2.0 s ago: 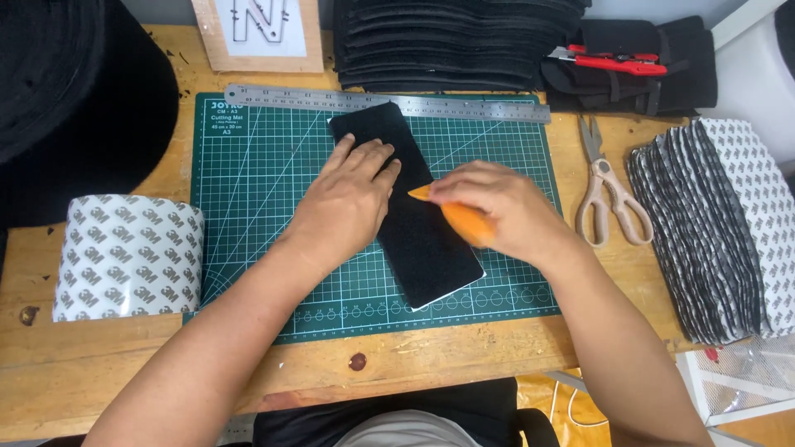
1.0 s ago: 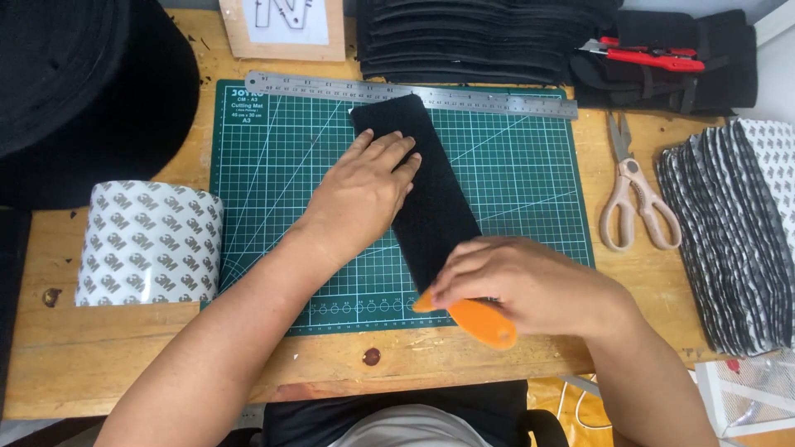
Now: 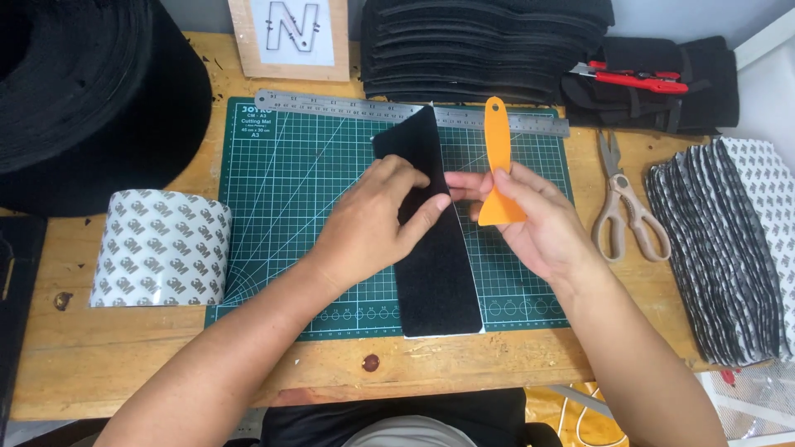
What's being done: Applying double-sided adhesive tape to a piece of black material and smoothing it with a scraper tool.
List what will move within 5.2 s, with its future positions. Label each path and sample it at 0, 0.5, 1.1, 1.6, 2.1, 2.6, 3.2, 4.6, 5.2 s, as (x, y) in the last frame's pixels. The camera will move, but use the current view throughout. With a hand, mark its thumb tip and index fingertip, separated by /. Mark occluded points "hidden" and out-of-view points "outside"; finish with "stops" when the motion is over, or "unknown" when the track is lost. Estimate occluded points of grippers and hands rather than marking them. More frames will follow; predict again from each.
orange plastic scraper: (499, 164) (566, 131) (545, 137) (484, 199) (460, 218) (494, 182) (526, 147) (411, 313) (424, 309)
black strip with white 3M tape backing: (429, 223) (438, 225) (424, 218) (414, 232) (413, 230) (414, 229) (412, 226) stops
left hand: (439, 202)/(427, 188) (418, 193)/(425, 184) (400, 184)/(400, 157) (412, 213)/(416, 197) (415, 213)/(421, 198) (415, 216)/(420, 198) (414, 216)/(417, 199) (399, 206)/(418, 199) (367, 212)/(423, 190)
right hand: (499, 172)/(481, 192) (559, 153)/(531, 158) (540, 149)/(515, 154) (454, 222)/(452, 215) (435, 241)/(439, 246) (469, 195)/(482, 218) (506, 164)/(513, 180) (418, 311)/(410, 300) (407, 320)/(397, 314)

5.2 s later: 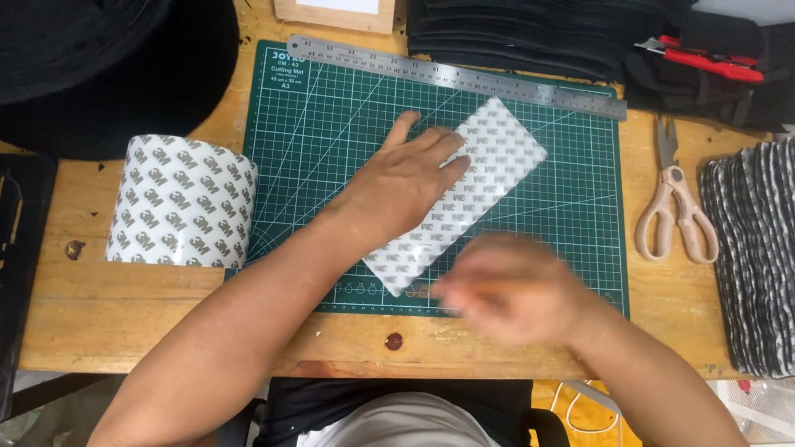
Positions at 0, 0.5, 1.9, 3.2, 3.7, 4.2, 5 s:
orange plastic scraper: (466, 292) (644, 106) (643, 110) (487, 230) (536, 123) (460, 109) (627, 138)
black strip with white 3M tape backing: (447, 194) (454, 181) (480, 169) (472, 167) stops
left hand: (400, 181)/(464, 162) (457, 230)/(469, 195) (473, 201)/(471, 176) (381, 157)/(402, 153) (375, 158)/(397, 149) (375, 160)/(396, 151) (381, 161)/(395, 150)
right hand: (447, 302)/(435, 294) (610, 109)/(600, 107) (613, 121)/(600, 122) (487, 231)/(458, 226) (500, 139)/(496, 122) (440, 119)/(440, 110) (605, 143)/(604, 137)

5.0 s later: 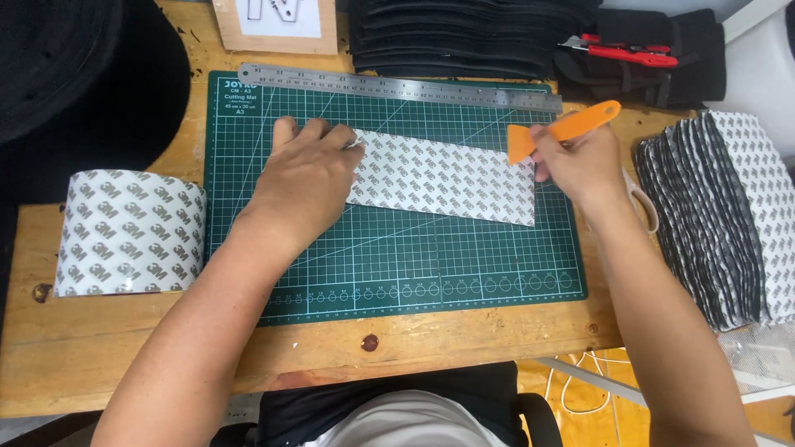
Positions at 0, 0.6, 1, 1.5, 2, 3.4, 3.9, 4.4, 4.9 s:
orange plastic scraper: (563, 130) (464, 122) (387, 103) (480, 105) (383, 199) (463, 222) (519, 227) (574, 236) (629, 191)
left hand: (341, 175)/(354, 164) (340, 180)/(350, 168) (338, 180)/(346, 176) (332, 181)/(344, 176) (322, 182)/(347, 171) (343, 187)/(346, 171) (345, 189)/(348, 171) (351, 192)/(348, 169) (332, 171)/(349, 161)
right hand: (544, 137)/(544, 131) (439, 127)/(439, 128) (367, 112)/(371, 115) (458, 109)/(458, 109) (368, 203)/(354, 194) (462, 229)/(432, 221) (522, 237)/(486, 223) (567, 251)/(539, 225) (600, 214)/(592, 192)

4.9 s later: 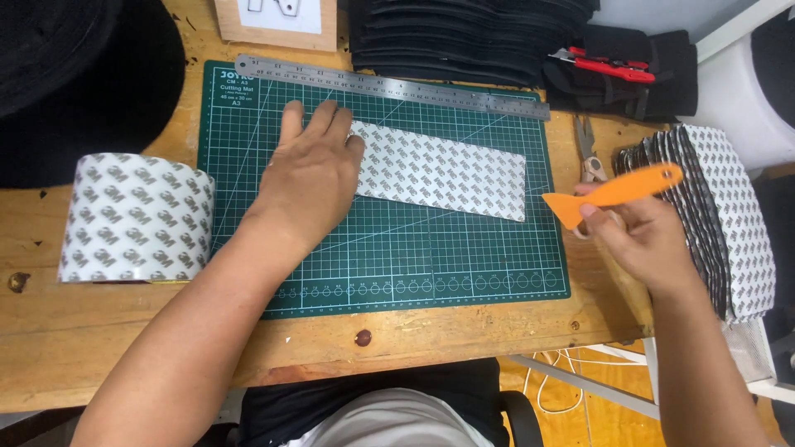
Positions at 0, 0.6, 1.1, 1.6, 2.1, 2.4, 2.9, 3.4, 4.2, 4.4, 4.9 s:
orange plastic scraper: (611, 194) (553, 150) (581, 113) (481, 227) (482, 165) (476, 135) (471, 88) (519, 86) (447, 141) (453, 146) (490, 180)
black strip with white 3M tape backing: (425, 171) (434, 170) (435, 197) (430, 210) (429, 209) (429, 208) (428, 209) (381, 208) (375, 209) stops
left hand: (329, 164)/(346, 155) (430, 229)/(432, 204) (429, 242)/(420, 223) (414, 232)/(414, 178) (414, 231)/(415, 177) (416, 232)/(423, 210) (415, 234)/(426, 217) (413, 221)/(409, 190) (404, 219)/(411, 184) stops
right hand: (584, 215)/(577, 194) (538, 173)/(530, 162) (564, 128)/(555, 116) (474, 245)/(459, 240) (476, 188)/(472, 187) (471, 163)/(461, 158) (456, 112)/(457, 114) (498, 108)/(497, 105) (450, 141)/(432, 134) (459, 151)/(438, 145) (504, 187)/(475, 180)

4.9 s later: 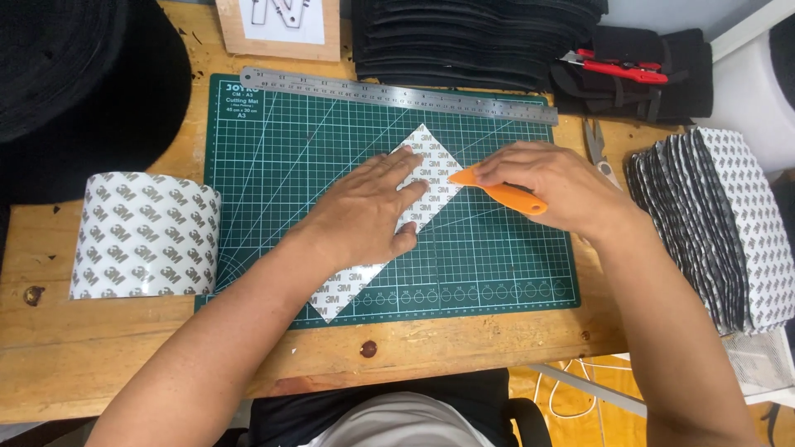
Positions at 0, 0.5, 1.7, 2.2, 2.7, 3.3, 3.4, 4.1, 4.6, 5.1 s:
orange plastic scraper: (497, 191) (463, 117) (568, 178) stops
black strip with white 3M tape backing: (378, 220) (379, 220) (381, 218) (391, 214) (450, 176) (470, 126) (477, 128) (455, 150) (452, 143) (435, 141)
left hand: (407, 231)/(417, 194) (406, 232)/(419, 193) (418, 241)/(403, 165) (421, 212)/(416, 174) (447, 204)/(444, 164) (402, 159)/(425, 136) (406, 153)/(418, 124) (387, 139)/(392, 128) (387, 139)/(388, 119) (344, 122)/(342, 102)
right hand: (511, 197)/(481, 191) (454, 138)/(453, 142) (518, 139)/(523, 119) (488, 171)/(454, 144) (527, 112)/(518, 101) (563, 85)/(563, 62) (569, 88)/(585, 58) (563, 109)/(561, 68) (553, 109)/(556, 71) (541, 121)/(537, 100)

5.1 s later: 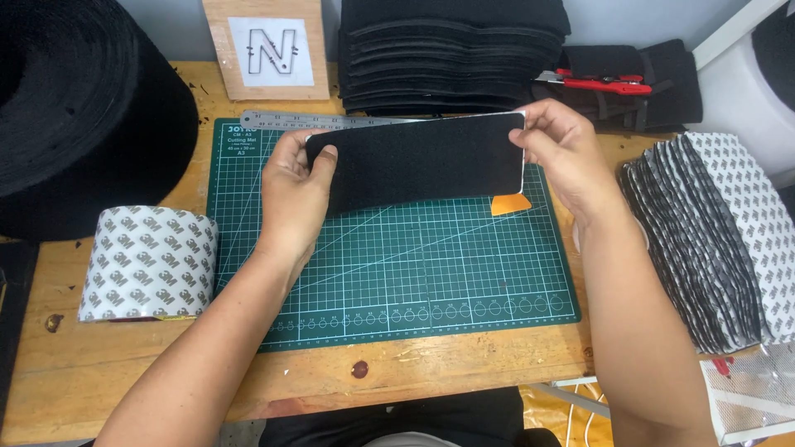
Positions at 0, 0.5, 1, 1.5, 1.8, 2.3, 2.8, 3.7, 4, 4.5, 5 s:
orange plastic scraper: (507, 197) (507, 197) (489, 171) (481, 170) (438, 149) (397, 176) (382, 208) (425, 321) (438, 228) (380, 181) (387, 138)
black strip with white 3M tape backing: (417, 163) (392, 201) (383, 208) (395, 238) stops
left hand: (329, 151)/(327, 134) (362, 170)/(356, 133) (406, 251)/(419, 232) (395, 234)/(395, 213) (402, 224)/(395, 178) (407, 228)/(395, 177) (406, 228)/(395, 176) (410, 226)/(398, 171) (411, 226)/(398, 171) (411, 269)/(402, 268) (403, 278)/(402, 278)
right hand: (521, 137)/(514, 117) (484, 178)/(472, 158) (484, 170)/(511, 156) (488, 174)/(491, 157) (452, 157)/(452, 143) (428, 178)/(417, 172) (443, 216)/(412, 202) (464, 328)/(434, 306) (468, 233)/(454, 217) (412, 203)/(410, 194) (423, 178)/(427, 181)

